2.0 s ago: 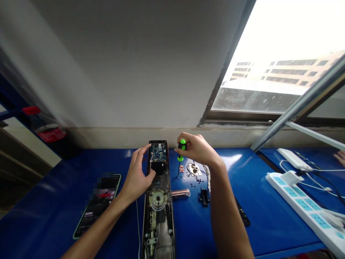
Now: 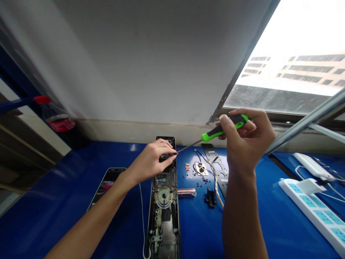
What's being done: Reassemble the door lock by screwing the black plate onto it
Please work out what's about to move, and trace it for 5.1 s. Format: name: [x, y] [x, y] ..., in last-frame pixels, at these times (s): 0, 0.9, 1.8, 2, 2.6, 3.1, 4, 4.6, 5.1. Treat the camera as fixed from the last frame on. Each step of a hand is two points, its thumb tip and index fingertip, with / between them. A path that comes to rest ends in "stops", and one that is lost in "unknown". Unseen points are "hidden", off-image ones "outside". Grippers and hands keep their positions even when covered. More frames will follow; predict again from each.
green and black screwdriver: [211, 135] [200, 137] [197, 138] [197, 138] [195, 138] [194, 140] [197, 138] [197, 135] [189, 126]
small black screw: [176, 154] [167, 153] [165, 154] [165, 153] [163, 150] [162, 151] [162, 150] [159, 148] [156, 147]
left hand: [176, 157]/[181, 155] [169, 158]/[166, 159] [166, 157]/[160, 161] [166, 156]/[160, 160] [163, 152]/[161, 156] [164, 153]/[166, 153] [161, 154]/[166, 153] [160, 152]/[162, 152] [159, 150]/[159, 152]
right hand: [221, 117]/[230, 116] [206, 123]/[214, 120] [202, 125]/[212, 121] [202, 121]/[210, 121] [196, 125]/[202, 127] [195, 127]/[201, 129] [205, 119]/[210, 125] [206, 116]/[212, 123] [190, 123]/[213, 103]

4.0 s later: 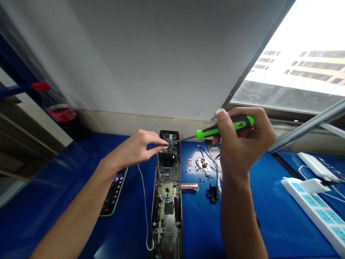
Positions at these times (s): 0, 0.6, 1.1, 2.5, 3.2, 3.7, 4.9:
green and black screwdriver: [208, 132] [208, 130] [199, 119] [189, 119] [191, 122] [188, 119] [191, 120]
small black screw: [168, 145] [165, 142] [162, 140] hidden hidden hidden hidden
left hand: [166, 148]/[170, 147] [165, 146]/[167, 146] [164, 144]/[164, 146] [164, 147]/[170, 134] stops
right hand: [218, 112]/[224, 119] [220, 109]/[227, 117] [200, 116]/[229, 94] [189, 124]/[196, 100] [189, 126]/[198, 105] [191, 123]/[194, 100] [195, 119]/[196, 98]

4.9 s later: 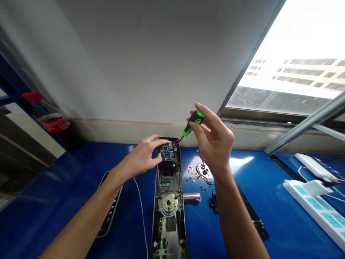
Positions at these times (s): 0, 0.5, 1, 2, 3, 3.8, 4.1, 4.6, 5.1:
green and black screwdriver: [190, 127] [190, 128] [191, 128] [192, 124] [202, 144] [193, 158] [208, 149] [202, 141] [197, 136]
small black screw: hidden hidden hidden hidden hidden hidden [197, 182] [175, 173] [171, 169]
left hand: [159, 153]/[171, 143] [159, 153]/[171, 143] [158, 153]/[170, 144] [159, 154]/[171, 144] [159, 149]/[167, 144] [163, 147]/[169, 144] [167, 166]/[173, 162] [172, 174]/[172, 169] [169, 173]/[170, 169]
right hand: [195, 125]/[194, 104] [190, 126]/[192, 109] [191, 124]/[195, 106] [196, 124]/[197, 101] [202, 141]/[199, 125] [191, 157]/[188, 148] [208, 143]/[206, 129] [207, 131]/[214, 112] [202, 130]/[207, 113]

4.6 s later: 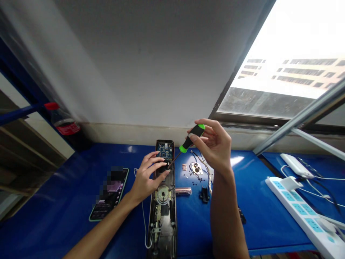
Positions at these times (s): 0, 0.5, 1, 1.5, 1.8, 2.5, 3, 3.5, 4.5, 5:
green and black screwdriver: [186, 145] [183, 141] [181, 142] [182, 141] [181, 138] [175, 136] [160, 140] [159, 140] [163, 140] [163, 141]
small black screw: [168, 168] [165, 166] [165, 163] [164, 161] [164, 161] hidden hidden hidden hidden hidden
left hand: [167, 170]/[167, 166] [164, 169]/[165, 166] [163, 166]/[164, 164] [163, 166]/[165, 165] [163, 166]/[165, 164] [161, 165]/[159, 150] [158, 164]/[159, 152] [158, 164]/[159, 153] [160, 162]/[158, 153] [159, 162]/[155, 151]
right hand: [190, 137]/[195, 124] [187, 136]/[192, 123] [185, 137]/[189, 124] [186, 134]/[191, 123] [184, 133]/[189, 121] [175, 141]/[184, 121] [161, 145]/[160, 128] [161, 144]/[159, 129] [163, 140]/[162, 126] [163, 138]/[162, 127]

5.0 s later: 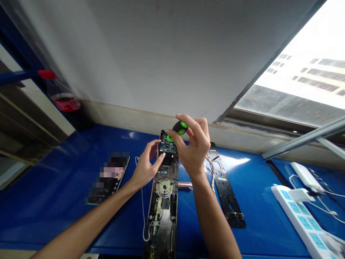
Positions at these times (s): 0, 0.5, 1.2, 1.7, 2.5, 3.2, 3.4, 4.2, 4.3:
green and black screwdriver: [175, 132] [176, 131] [177, 130] [178, 131] [168, 132] [203, 135] [216, 148] [217, 154] [222, 152]
left hand: [164, 154]/[161, 142] [165, 156]/[161, 142] [165, 155]/[162, 143] [165, 155]/[162, 142] [165, 156]/[161, 142] [166, 155]/[159, 136] [172, 157]/[178, 145] [185, 172]/[194, 166] [181, 172]/[191, 164]
right hand: [175, 130]/[177, 115] [176, 129]/[178, 113] [174, 131]/[177, 114] [177, 130]/[179, 114] [173, 135]/[164, 116] [205, 131]/[211, 114] [216, 145]/[219, 132] [216, 150]/[219, 141] [223, 146]/[226, 134]

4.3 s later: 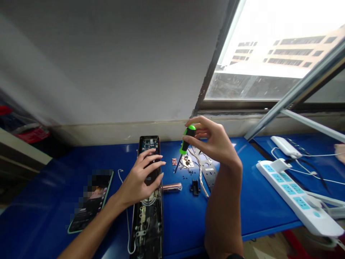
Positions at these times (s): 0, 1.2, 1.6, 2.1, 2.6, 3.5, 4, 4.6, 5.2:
green and black screwdriver: [185, 146] [165, 138] [166, 137] [168, 135] [163, 135] [150, 125] [142, 128] [135, 130] [135, 129]
small black screw: [175, 173] [142, 167] [142, 166] [143, 163] [140, 160] hidden hidden hidden hidden
left hand: [160, 174]/[167, 164] [149, 169]/[147, 167] [148, 168]/[145, 166] [147, 167]/[144, 163] [144, 164]/[142, 160] [140, 158]/[137, 144] [141, 158]/[140, 145] stops
right hand: [185, 140]/[186, 129] [172, 123]/[177, 115] [172, 122]/[179, 115] [173, 121]/[180, 116] [166, 122]/[173, 115] [153, 130]/[159, 107] [147, 133]/[147, 111] [141, 135]/[132, 116] [141, 135]/[131, 116]

